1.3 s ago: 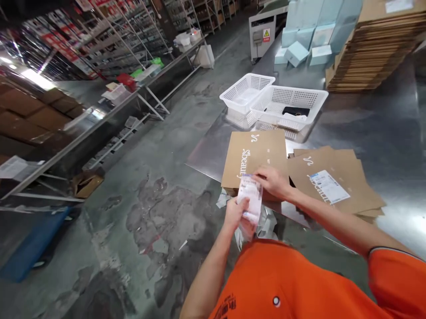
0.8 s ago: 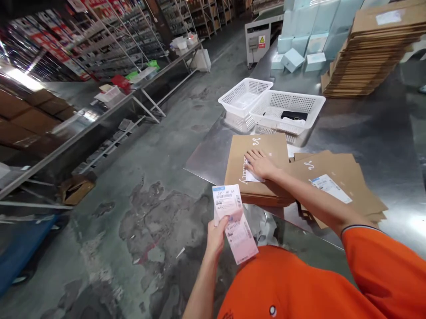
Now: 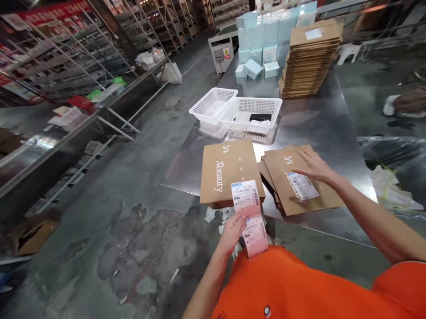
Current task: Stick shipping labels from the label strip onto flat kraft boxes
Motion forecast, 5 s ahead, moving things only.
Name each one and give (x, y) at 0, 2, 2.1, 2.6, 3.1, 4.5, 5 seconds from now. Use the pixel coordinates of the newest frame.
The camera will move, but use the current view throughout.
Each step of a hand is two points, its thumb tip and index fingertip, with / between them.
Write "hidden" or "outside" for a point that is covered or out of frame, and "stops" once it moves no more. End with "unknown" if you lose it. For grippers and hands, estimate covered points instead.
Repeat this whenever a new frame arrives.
shipping label strip: (250, 220) (247, 211) (250, 211) (243, 221) (244, 243) hidden hidden
flat kraft box: (230, 170) (230, 170) (230, 170) (230, 170) (232, 171) (308, 172) (331, 139)
stack of labeled flat kraft boxes: (300, 186) (300, 186) (300, 186) (300, 186) (300, 186) (316, 174) (335, 121)
left hand: (247, 213)/(250, 208) (248, 214)/(250, 214) (250, 214)/(251, 215) (238, 206)/(238, 211) (228, 234)/(225, 233) (279, 167)/(276, 172) (307, 154)/(292, 151)
right hand: (292, 170)/(296, 153) (305, 168)/(314, 159) (293, 171)/(297, 158) (237, 202)/(240, 203) (228, 164)/(225, 152) unknown

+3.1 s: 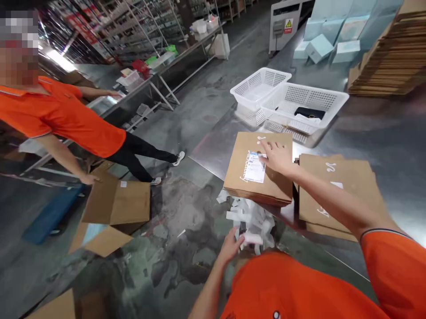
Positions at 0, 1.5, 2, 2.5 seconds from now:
flat kraft box: (261, 166) (355, 194) (414, 165) (389, 170)
stack of labeled flat kraft boxes: (338, 198) (363, 201) outside (390, 154)
left hand: (238, 223)/(234, 220) (316, 177)/(310, 181) (365, 173)/(342, 163) unknown

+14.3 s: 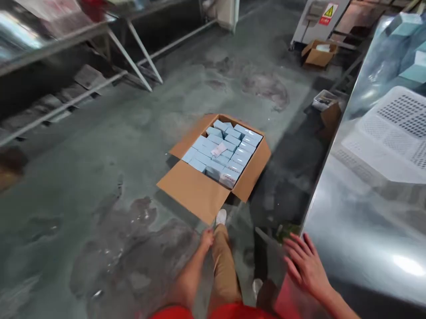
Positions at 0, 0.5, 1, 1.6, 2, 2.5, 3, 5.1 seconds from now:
folded bundle of shipping labels: (219, 150) (218, 137) (236, 115) hidden hidden hidden hidden hidden

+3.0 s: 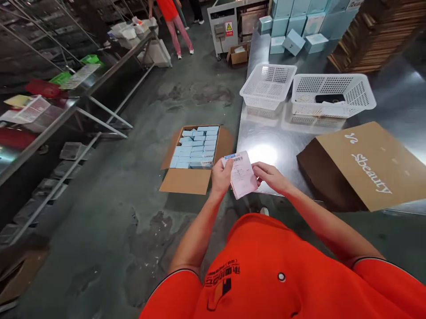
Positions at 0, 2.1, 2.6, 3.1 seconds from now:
folded bundle of shipping labels: (241, 174) outside outside outside
left hand: (233, 159)/(234, 163) (361, 153)/(349, 166) unknown
right hand: (253, 169)/(251, 174) (338, 98)/(335, 104) (290, 107)/(290, 107) (324, 86)/(319, 87)

